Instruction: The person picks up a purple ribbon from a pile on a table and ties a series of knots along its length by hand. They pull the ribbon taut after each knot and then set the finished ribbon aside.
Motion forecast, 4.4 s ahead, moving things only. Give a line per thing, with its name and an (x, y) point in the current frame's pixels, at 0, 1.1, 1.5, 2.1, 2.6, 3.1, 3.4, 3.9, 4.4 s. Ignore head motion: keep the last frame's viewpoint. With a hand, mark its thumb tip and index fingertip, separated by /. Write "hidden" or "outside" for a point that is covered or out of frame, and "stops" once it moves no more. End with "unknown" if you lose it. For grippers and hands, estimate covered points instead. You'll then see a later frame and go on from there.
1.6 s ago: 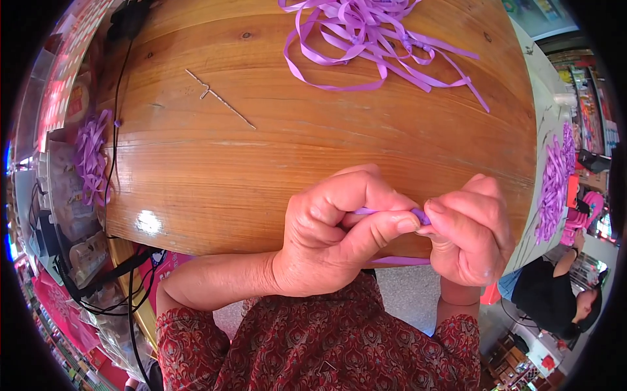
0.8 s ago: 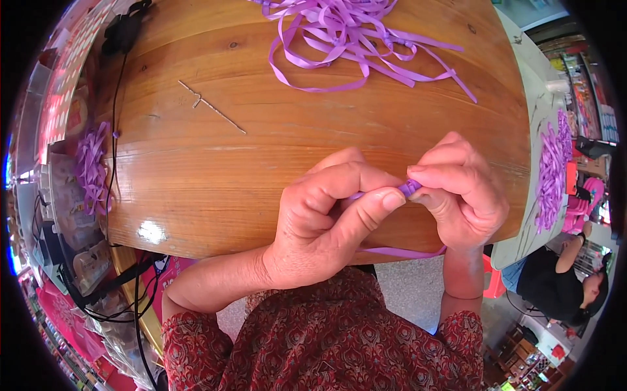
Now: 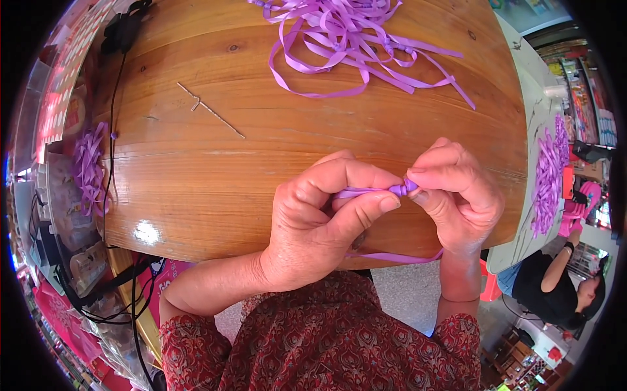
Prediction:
purple ribbon with beads: (403, 188) (399, 199) (401, 199) (408, 208) (409, 215) (406, 202) (402, 200) (404, 203) (411, 177)
left hand: (391, 202)/(390, 189) (386, 206)/(395, 194) (392, 210)/(392, 202) (398, 221)/(389, 217) (402, 225)/(397, 223) (401, 221)/(397, 209) (398, 223)/(394, 198) (394, 203)/(392, 225) (388, 202)/(398, 174)
right hand: (402, 191)/(415, 175) (398, 203)/(405, 184) (397, 204)/(405, 184) (402, 216)/(413, 191) (409, 228)/(414, 204) (400, 209)/(409, 185) (403, 207)/(410, 187) (398, 211)/(405, 188) (409, 179)/(413, 164)

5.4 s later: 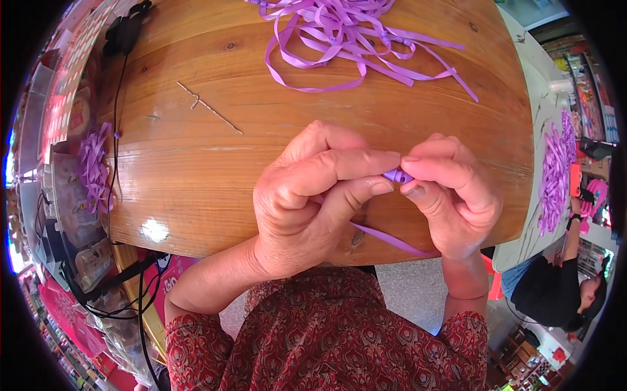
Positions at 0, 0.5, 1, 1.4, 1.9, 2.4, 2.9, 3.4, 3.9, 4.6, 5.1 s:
purple ribbon with beads: (399, 176) (398, 177) (399, 179) (399, 184) (401, 199) (404, 197) (404, 201) (404, 214) (388, 248) (405, 190) (424, 186)
left hand: (382, 187)/(391, 162) (385, 187)/(388, 166) (384, 188)/(390, 170) (385, 193)/(391, 176) (387, 205)/(388, 203) (395, 205)/(392, 195) (393, 207)/(397, 198) (396, 224)/(397, 213) (400, 237)/(398, 227) (386, 190)/(402, 184) (349, 146)/(360, 135)
right hand: (397, 186)/(405, 165) (399, 191)/(416, 178) (402, 190)/(417, 180) (400, 194)/(410, 180) (399, 210)/(409, 190) (394, 211)/(406, 184) (395, 214)/(413, 193) (395, 231)/(410, 207) (391, 250)/(413, 220) (401, 223)/(408, 179) (430, 195)/(435, 181)

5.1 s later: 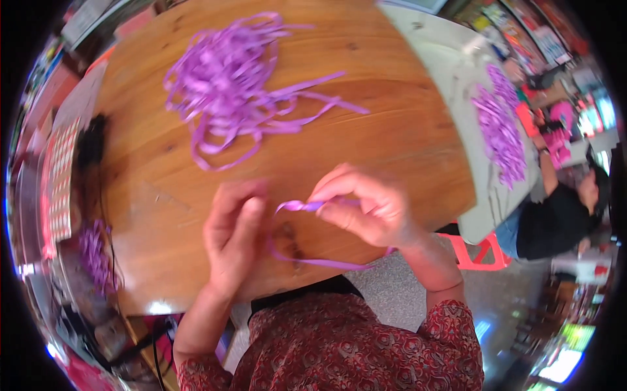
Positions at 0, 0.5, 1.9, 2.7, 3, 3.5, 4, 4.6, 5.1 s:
purple ribbon with beads: (313, 207) (454, 160) hidden hidden hidden hidden hidden hidden hidden
purple ribbon with beads: hidden hidden (331, 17) (480, 215) (439, 224) (488, 195) (439, 191) (278, 162) (248, 173)
left hand: (254, 199)/(262, 189) (272, 202)/(278, 198) (294, 205)/(299, 196) (385, 203)/(390, 193) (363, 229)/(366, 222) (378, 209)/(377, 145) (417, 218)/(424, 192) (238, 160)/(230, 115) (332, 191)/(331, 181)
right hand: (324, 211)/(319, 200) (540, 131)/(538, 120) outside (605, 183)/(600, 183) (589, 197)/(588, 188) (589, 166)/(583, 148) (541, 129)/(533, 109) (375, 171)/(371, 165) (358, 184)/(352, 172)

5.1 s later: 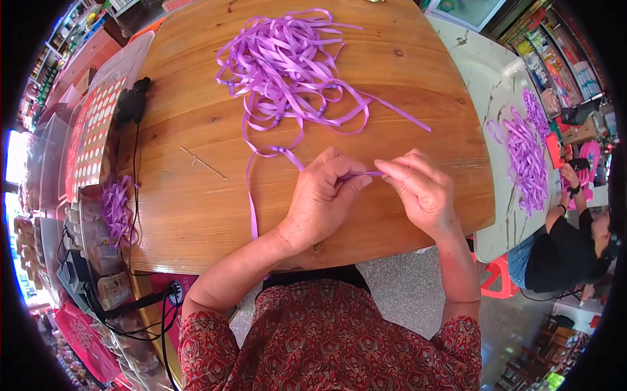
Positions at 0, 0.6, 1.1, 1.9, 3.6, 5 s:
right hand: (386, 179)/(382, 166) (378, 201)/(379, 193) (373, 173)/(365, 157) (371, 177)/(366, 164) (375, 175)/(374, 171) (373, 184)/(377, 176)

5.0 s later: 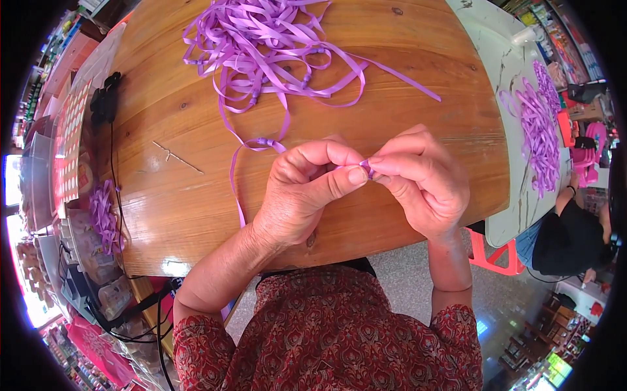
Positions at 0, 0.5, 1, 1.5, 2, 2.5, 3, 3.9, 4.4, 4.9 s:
purple ribbon with beads: (268, 143) (270, 142) (266, 141) (261, 138) (256, 137) (258, 137) (260, 141) (296, 147) (295, 156) (258, 141)
left hand: (359, 176)/(364, 169) (370, 178)/(373, 168) (359, 171)/(361, 164) (362, 170)/(364, 167) (359, 174)/(358, 172) (353, 166)/(352, 165) (350, 166)/(350, 163) (329, 142)/(329, 142) (338, 156)/(337, 151) (355, 152)/(355, 149)
right hand: (375, 172)/(380, 164) (390, 167)/(393, 162) (398, 158)/(400, 153) (373, 183)/(370, 148) (396, 174)/(402, 163) (398, 170)/(403, 158) (396, 175)/(414, 134) (421, 150)/(422, 145) (385, 167)/(385, 141) (372, 181)/(364, 172)

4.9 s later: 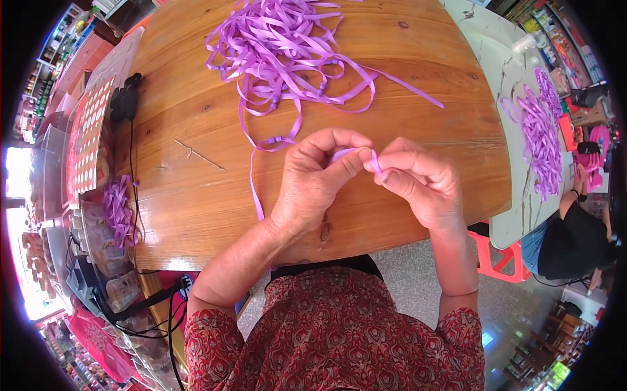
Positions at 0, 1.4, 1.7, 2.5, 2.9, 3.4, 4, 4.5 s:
right hand: (381, 176)/(374, 168) (376, 152)/(369, 136) (373, 157)/(369, 133) (382, 151)/(384, 130) (378, 152)/(382, 145) (387, 150)/(382, 147) (379, 154)/(377, 144) (383, 157)/(386, 154)

